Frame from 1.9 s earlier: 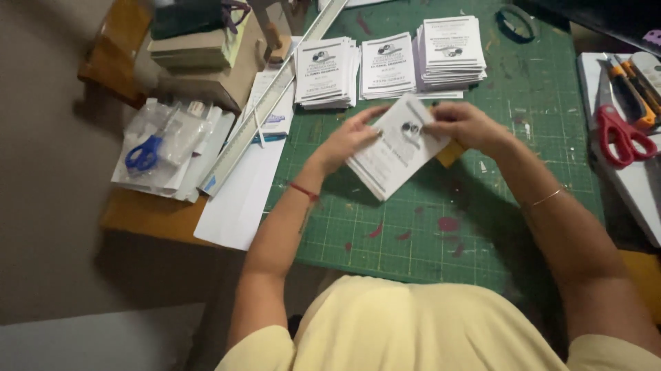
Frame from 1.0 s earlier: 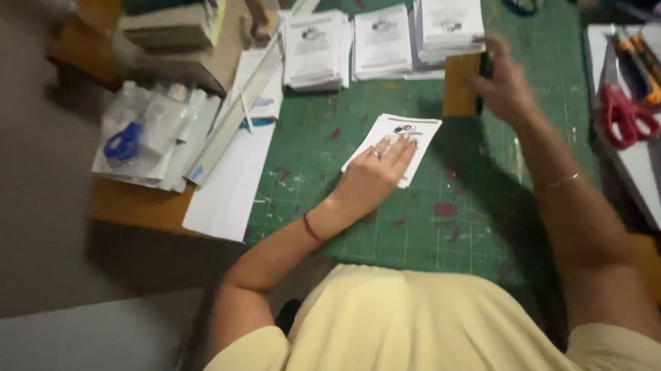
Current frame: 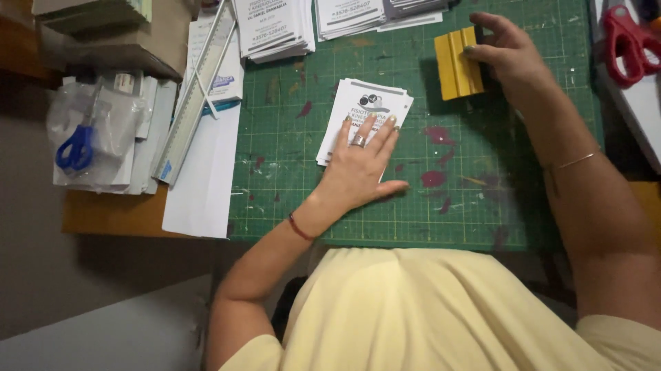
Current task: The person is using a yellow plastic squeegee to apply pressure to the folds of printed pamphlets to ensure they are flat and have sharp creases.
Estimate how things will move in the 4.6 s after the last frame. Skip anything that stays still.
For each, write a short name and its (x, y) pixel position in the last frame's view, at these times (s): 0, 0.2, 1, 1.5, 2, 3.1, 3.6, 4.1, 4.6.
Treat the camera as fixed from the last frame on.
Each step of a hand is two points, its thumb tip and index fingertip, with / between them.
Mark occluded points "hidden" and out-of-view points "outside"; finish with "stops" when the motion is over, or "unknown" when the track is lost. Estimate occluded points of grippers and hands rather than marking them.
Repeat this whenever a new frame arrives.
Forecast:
yellow plastic squeegee: (459, 64) (460, 64) (464, 65) (464, 64) (442, 95) (388, 149) (379, 163) (441, 103) (385, 134)
left hand: (408, 185)/(397, 131) (406, 147)/(397, 104) (402, 106)/(393, 80) (402, 107)/(395, 78) (392, 107)/(406, 95) (387, 105)/(403, 96) (385, 107)/(403, 95) (381, 99)/(384, 65) (379, 189)/(373, 171)
right hand: (470, 54)/(474, 19) (472, 53)/(473, 19) (475, 54)/(474, 21) (475, 53)/(473, 20) (440, 74)/(433, 53) (379, 138)/(392, 125) (373, 151)/(388, 144) (415, 91)/(438, 60) (379, 147)/(374, 101)

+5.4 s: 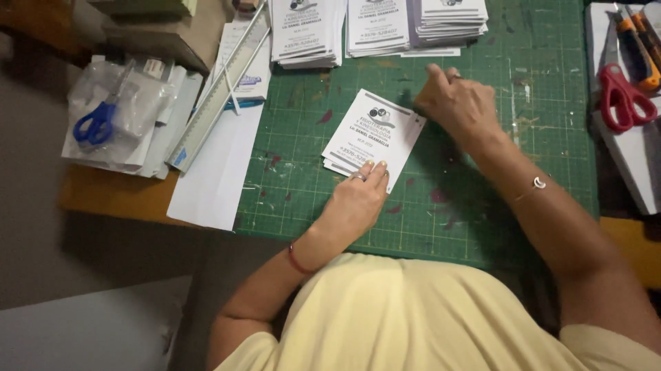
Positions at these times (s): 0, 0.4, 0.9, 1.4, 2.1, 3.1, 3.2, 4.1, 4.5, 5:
yellow plastic squeegee: (428, 103) (406, 142) (423, 111) (438, 101) (447, 128) (427, 148) (423, 152) (418, 123) (416, 109) (416, 114)
small bunch of white printed pamphlets: (374, 139) (370, 141) (372, 141) (373, 142) (372, 142) (367, 141) (366, 140) (367, 132) (350, 105) (361, 120)
left hand: (384, 194)/(388, 174) (387, 201)/(386, 183) (387, 200)/(389, 177) (385, 199)/(391, 178) (387, 201)/(396, 162) (381, 179)/(385, 146) (387, 183)/(385, 154) (349, 143)/(350, 121) (339, 125)/(340, 110) (351, 136)/(355, 123)
right hand: (422, 105)/(430, 69) (400, 151)/(404, 114) (416, 122)/(424, 86) (429, 107)/(442, 72) (424, 119)/(428, 93) (396, 122)/(417, 116) (387, 124)/(411, 121) (390, 124)/(406, 99) (415, 109)/(421, 66) (385, 124)/(387, 111)

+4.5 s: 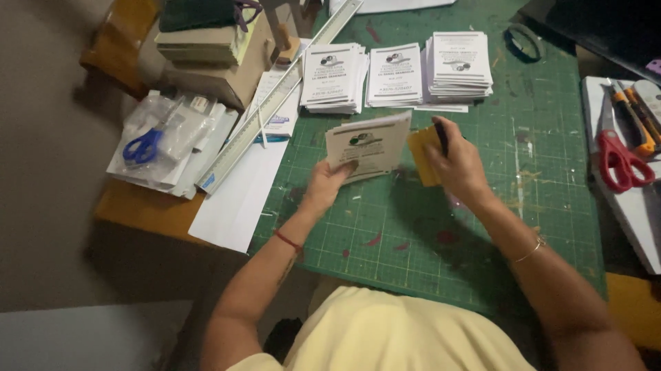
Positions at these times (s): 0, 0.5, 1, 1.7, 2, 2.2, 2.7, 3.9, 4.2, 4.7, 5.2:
yellow plastic squeegee: (427, 155) (426, 159) (426, 163) stops
small bunch of white printed pamphlets: (367, 147) (376, 160) (348, 132) (332, 73) stops
left hand: (356, 163)/(357, 151) (367, 174)/(371, 163) (341, 155)/(333, 134) (317, 76)/(304, 59) (379, 74)/(381, 58) (423, 106)/(413, 72) (425, 95)/(408, 74) (426, 95)/(419, 77) stops
right hand: (425, 154)/(432, 118) (397, 165)/(400, 154) (426, 159)/(423, 135) stops

